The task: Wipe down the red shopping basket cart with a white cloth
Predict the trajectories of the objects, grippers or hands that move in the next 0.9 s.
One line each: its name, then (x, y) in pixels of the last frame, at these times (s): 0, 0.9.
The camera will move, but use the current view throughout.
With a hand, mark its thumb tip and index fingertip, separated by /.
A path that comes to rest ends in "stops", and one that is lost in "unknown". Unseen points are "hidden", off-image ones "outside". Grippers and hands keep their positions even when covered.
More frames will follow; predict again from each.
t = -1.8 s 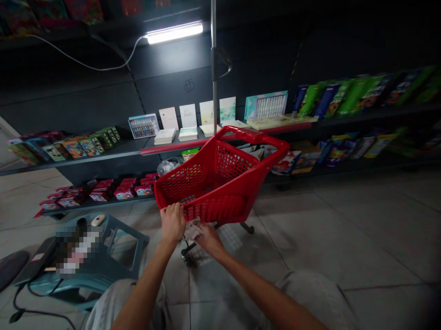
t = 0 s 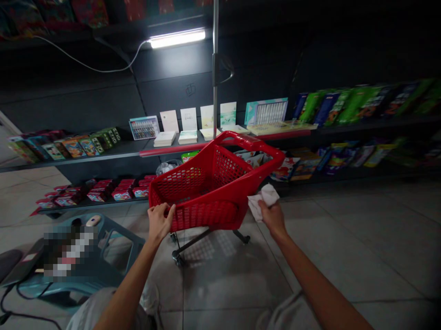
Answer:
red shopping basket cart: (205, 188) (197, 195)
white cloth: (263, 201) (251, 212)
left hand: (174, 206)/(172, 213) (179, 209)/(181, 199)
right hand: (258, 200)/(261, 196) (246, 208)/(244, 204)

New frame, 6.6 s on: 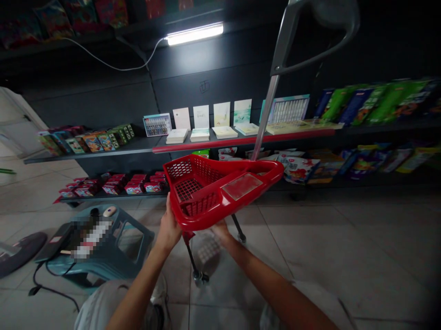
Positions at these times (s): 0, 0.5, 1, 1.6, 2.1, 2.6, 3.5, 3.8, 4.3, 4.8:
red shopping basket cart: hidden hidden hidden (193, 198) (184, 197) (193, 192) (200, 193) stops
white cloth: hidden (286, 190) (263, 189) (266, 191) (234, 167) (193, 192) (222, 192) (259, 183) (231, 187) (183, 196)

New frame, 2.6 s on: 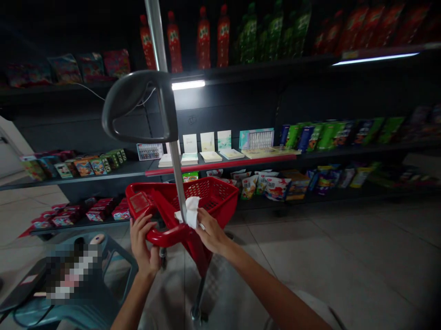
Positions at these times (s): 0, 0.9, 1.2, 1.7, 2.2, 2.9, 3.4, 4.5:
white cloth: (189, 212) (213, 212) (244, 202) (221, 207) (179, 217) (179, 234) (200, 226) (183, 226)
left hand: (158, 240)/(154, 226) (180, 224)/(181, 211) (176, 224)/(179, 210) (149, 220)/(139, 206) (152, 220)/(150, 209) (152, 225)/(153, 209) (154, 224)/(155, 208) (163, 223)/(162, 210)
right hand: (193, 225)/(185, 222) (224, 218)/(215, 207) (250, 212)/(244, 201) (226, 211)/(223, 204) (186, 231)/(176, 216) (176, 250)/(166, 238) (204, 238)/(194, 224) (185, 236)/(181, 222)

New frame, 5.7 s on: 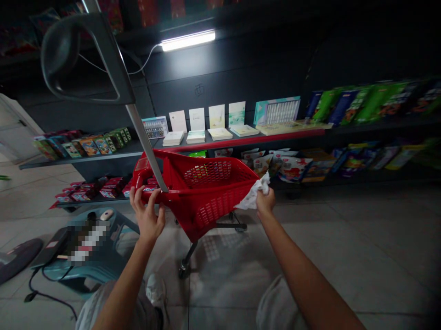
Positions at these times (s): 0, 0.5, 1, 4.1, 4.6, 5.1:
white cloth: (255, 192) (194, 207) (201, 218) hidden hidden hidden
left hand: (162, 203)/(160, 190) (167, 205)/(164, 193) (161, 204)/(160, 189) (162, 210)/(161, 194) (162, 206)/(154, 194) (152, 197)/(147, 183)
right hand: (258, 188)/(260, 185) (186, 221)/(184, 206) (198, 227)/(190, 224) unknown

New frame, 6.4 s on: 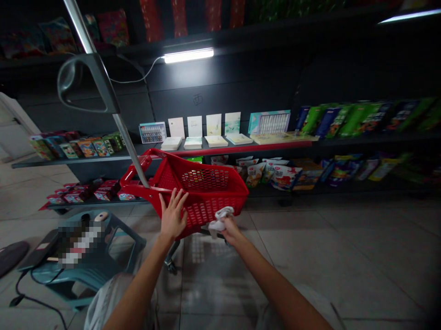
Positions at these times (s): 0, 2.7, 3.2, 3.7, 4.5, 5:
red shopping basket cart: (193, 192) (188, 198) stops
white cloth: (220, 221) (234, 233) (210, 257) (221, 250) (245, 210) (212, 236)
left hand: (184, 210)/(189, 193) (180, 210)/(162, 203) (180, 209)/(162, 204) (187, 209)/(166, 203) (180, 212)/(163, 200) (176, 210)/(163, 194)
right hand: (220, 216)/(222, 211) (230, 230)/(230, 232) (216, 242)/(219, 240) (225, 235)/(228, 233) (252, 206)/(243, 201) (217, 254)/(205, 226)

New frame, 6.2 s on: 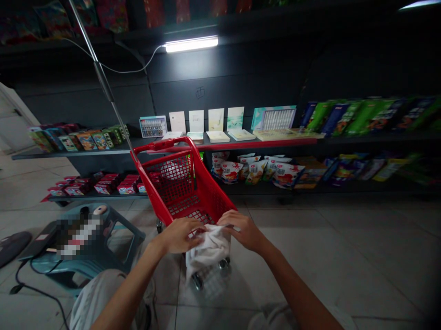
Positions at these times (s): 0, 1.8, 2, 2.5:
white cloth: (208, 247) (213, 233) (220, 230) (214, 241)
left hand: (205, 241)/(209, 232) (195, 209)/(192, 194) (216, 229)/(215, 217) (212, 226)/(205, 238)
right hand: (221, 229)/(219, 228) (233, 205)/(223, 204) (230, 203)/(224, 202) (232, 203)/(234, 208)

